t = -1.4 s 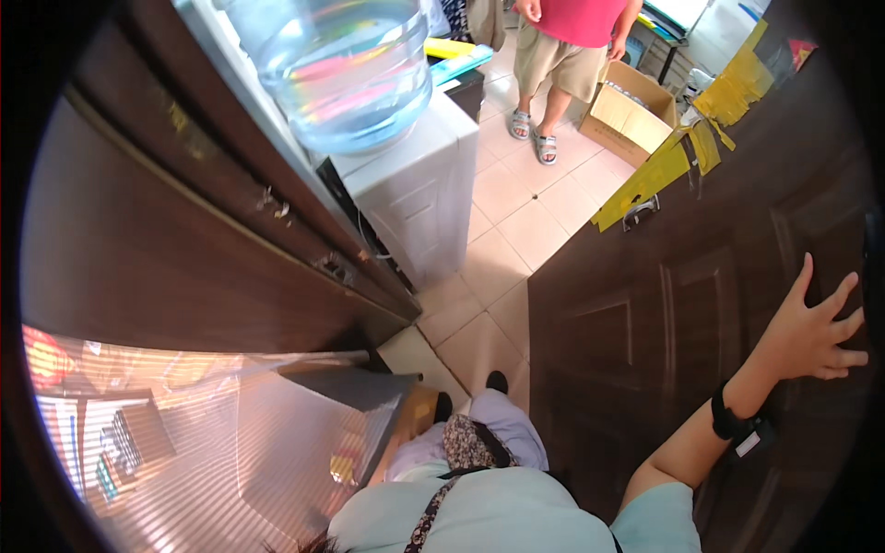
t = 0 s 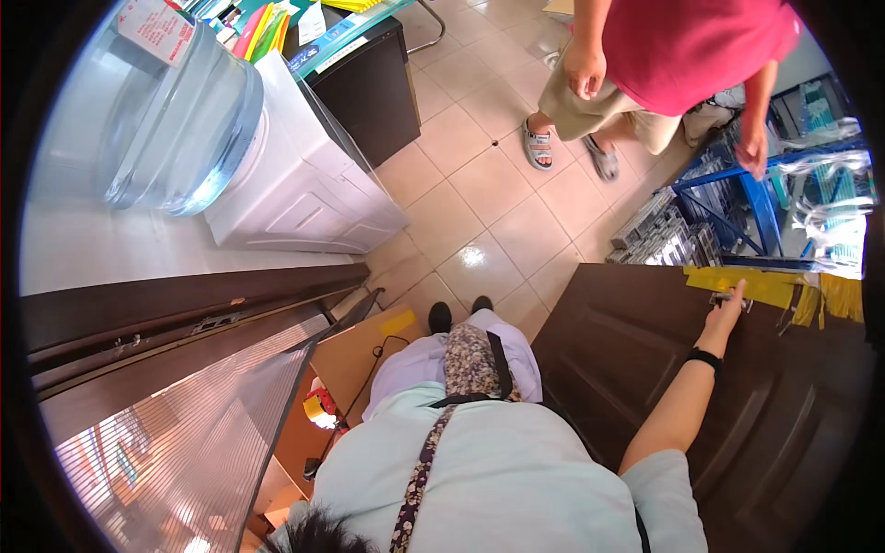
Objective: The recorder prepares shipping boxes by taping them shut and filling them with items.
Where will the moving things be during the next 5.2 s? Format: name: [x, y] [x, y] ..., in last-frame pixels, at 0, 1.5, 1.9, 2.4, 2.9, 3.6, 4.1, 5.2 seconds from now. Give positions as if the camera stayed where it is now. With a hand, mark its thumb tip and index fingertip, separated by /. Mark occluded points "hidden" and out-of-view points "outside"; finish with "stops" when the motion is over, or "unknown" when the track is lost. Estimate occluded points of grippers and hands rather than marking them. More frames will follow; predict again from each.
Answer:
empty cardboard box: [339, 394] [417, 322] [464, 293] [465, 275] [512, 213] [542, 97] [567, 107] [606, 93]
red tape dispenser with yellow tape: [321, 408] [446, 325] [505, 278] [537, 239] [581, 208] [621, 111] [579, 80] [553, 42]
left hand: [343, 440]/[338, 436] [488, 351]/[471, 353] [546, 301]/[529, 308] [562, 274]/[547, 278] [608, 240]/[590, 244] [615, 132]/[606, 132] [588, 107]/[582, 105] [545, 52]/[537, 47]
right hand: [739, 279]/[732, 281] [452, 245]/[446, 234] [491, 214]/[493, 198] [532, 184]/[528, 185] [580, 152]/[571, 147] [646, 106]/[642, 103] [654, 120]/[665, 124] [644, 136]/[648, 142]

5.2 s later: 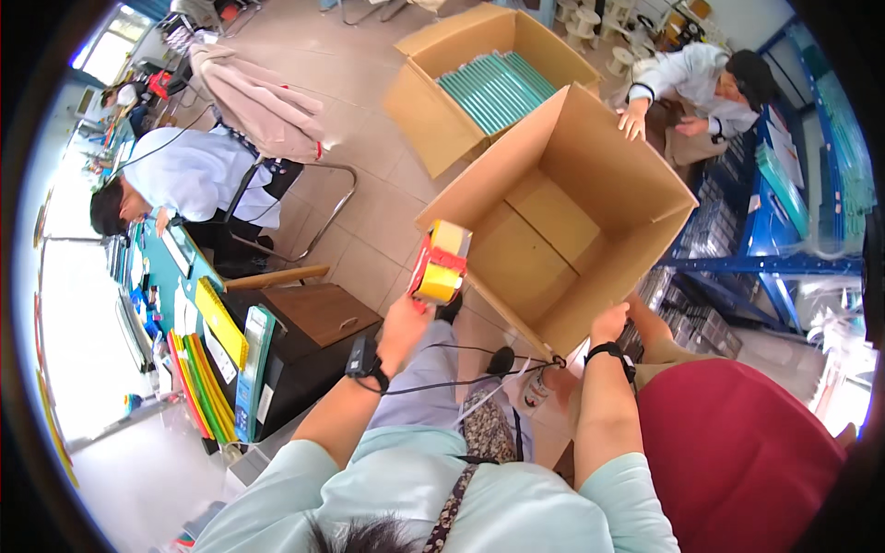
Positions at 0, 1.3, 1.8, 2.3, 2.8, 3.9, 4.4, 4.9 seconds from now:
empty cardboard box: [556, 221] [667, 160] stops
red tape dispenser with yellow tape: [440, 265] [662, 222] [640, 206] [539, 106] [491, 44] [556, 10] [588, 26] [572, 34]
left hand: [431, 308]/[421, 297] [646, 240]/[644, 230] [628, 222]/[623, 205] [562, 162]/[556, 139] [488, 77]/[477, 68] [357, 97]/[359, 95] [376, 91]/[375, 90] [425, 109]/[401, 108]
right hand: [609, 301]/[616, 306] [686, 282]/[679, 280] [667, 276]/[660, 281] [593, 198]/[589, 193] [454, 115]/[448, 77] [521, 48]/[536, 44] [547, 58]/[564, 53] [535, 60]/[548, 54]

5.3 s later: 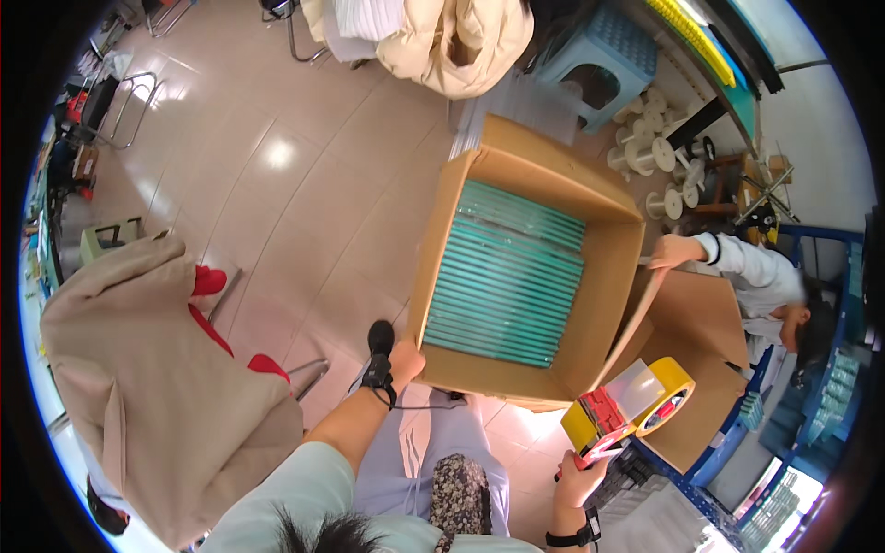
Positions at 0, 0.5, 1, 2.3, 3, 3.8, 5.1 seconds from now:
red tape dispenser with yellow tape: [629, 409] [670, 404] [715, 446] [448, 319] [421, 285] [348, 288] [283, 333]
cardboard box of teal tubes: [514, 274] [527, 258] [540, 261] [528, 269] [504, 291] [456, 239] [427, 228]
left hand: [420, 347]/[413, 338] [407, 308]/[399, 301] [271, 261]/[273, 257] [436, 196]/[450, 210] [411, 198]/[410, 202] [347, 194]/[365, 209] [313, 120]/[321, 113]
right hand: [573, 454]/[595, 440] [595, 435]/[619, 425] [625, 472]/[651, 467] [394, 329]/[405, 341] [366, 310]/[372, 317] [293, 284]/[298, 294] [233, 280]/[240, 297]

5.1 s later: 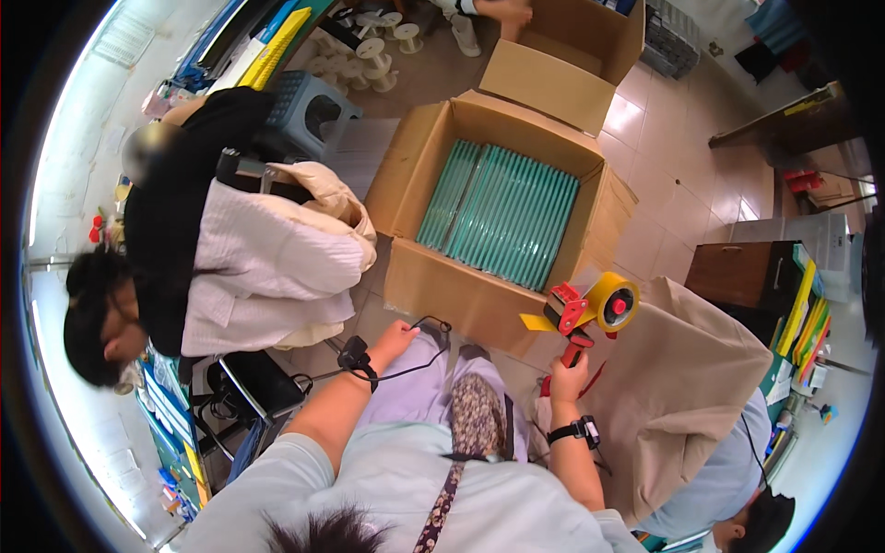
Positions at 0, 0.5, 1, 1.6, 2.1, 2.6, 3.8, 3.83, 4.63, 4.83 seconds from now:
red tape dispenser with yellow tape: [590, 307] [559, 289] [573, 286] [572, 277] [580, 271] [607, 265] [630, 185] [630, 185] [631, 160] [642, 138]
cardboard box of teal tubes: [501, 214] [497, 201] [509, 199] [507, 203] [508, 201] [513, 199] [533, 150] [533, 150] [521, 150] [521, 150]
left hand: [419, 331]/[410, 330] [415, 256]/[417, 277] [422, 261]/[424, 270] [422, 261]/[426, 265] [429, 249]/[433, 250] [451, 249]/[455, 252] [483, 165]/[484, 169] [485, 166]/[487, 170] [502, 178]/[487, 191] [551, 180]/[543, 186]
right hand: [560, 357]/[571, 351] [530, 322]/[540, 323] [539, 312]/[551, 314] [542, 306]/[553, 308] [551, 298]/[563, 300] [578, 287]/[590, 288] [601, 207]/[613, 208] [602, 206]/[615, 208] [629, 196]/[636, 195] [639, 173]/[649, 172]

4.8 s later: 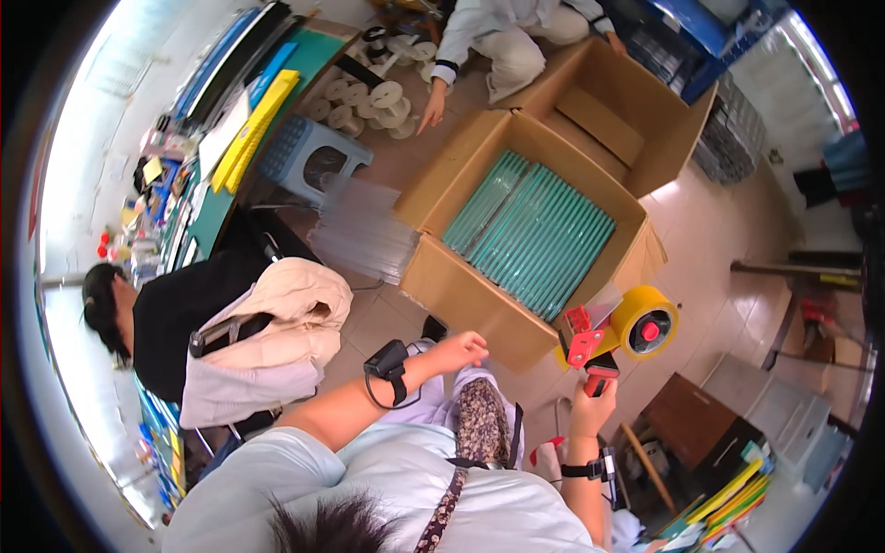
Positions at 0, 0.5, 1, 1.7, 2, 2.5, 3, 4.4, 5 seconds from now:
red tape dispenser with yellow tape: [618, 330] [588, 260] [590, 279] [590, 297] [579, 287] [594, 263] [669, 308] outside [210, 8]
bundle of clear plastic tubes: [362, 231] [362, 231] [362, 231] [372, 228] [371, 228] [389, 241] [380, 205] [603, 133] [603, 133]
left hand: [486, 353]/[485, 346] [474, 360]/[475, 351] [398, 264]/[395, 271] [392, 262]/[388, 275] [386, 272]/[373, 273] [365, 302]/[353, 289] [361, 333]/[336, 308] [508, 149]/[522, 123] [248, 4]/[253, 10]
right hand: [584, 378]/[598, 378] [553, 333]/[571, 329] [571, 333]/[581, 332] [557, 343]/[586, 330] [546, 334]/[569, 323] [564, 321]/[579, 316] [620, 366]/[631, 365] [470, 123]/[508, 103] [354, 98]/[354, 74]

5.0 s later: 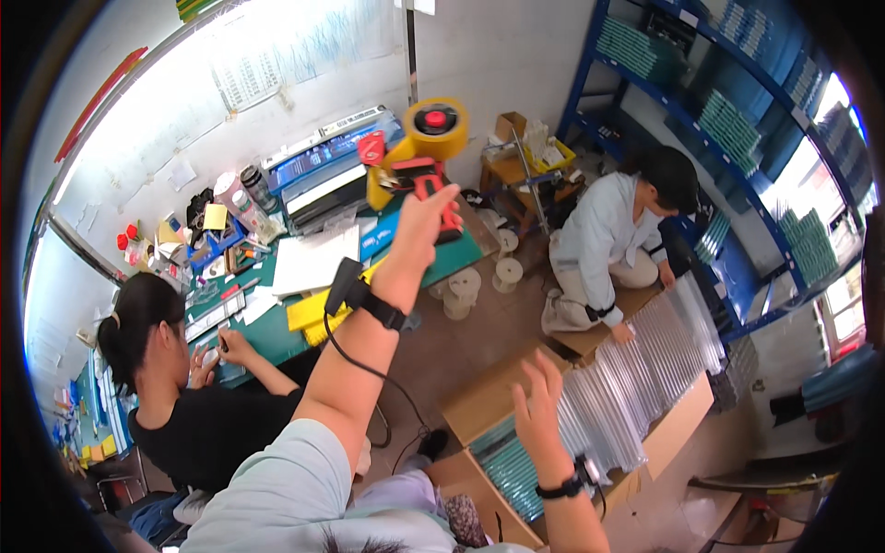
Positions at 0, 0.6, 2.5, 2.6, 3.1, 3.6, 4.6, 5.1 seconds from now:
red tape dispenser with yellow tape: [412, 149] [358, 108] [369, 126] [369, 126] [369, 126] [369, 126] hidden hidden
left hand: [453, 187]/[450, 194] [390, 122]/[390, 126] outside outside outside outside outside unknown
right hand: [517, 390]/[526, 367] outside/[550, 549] outside outside outside outside outside unknown

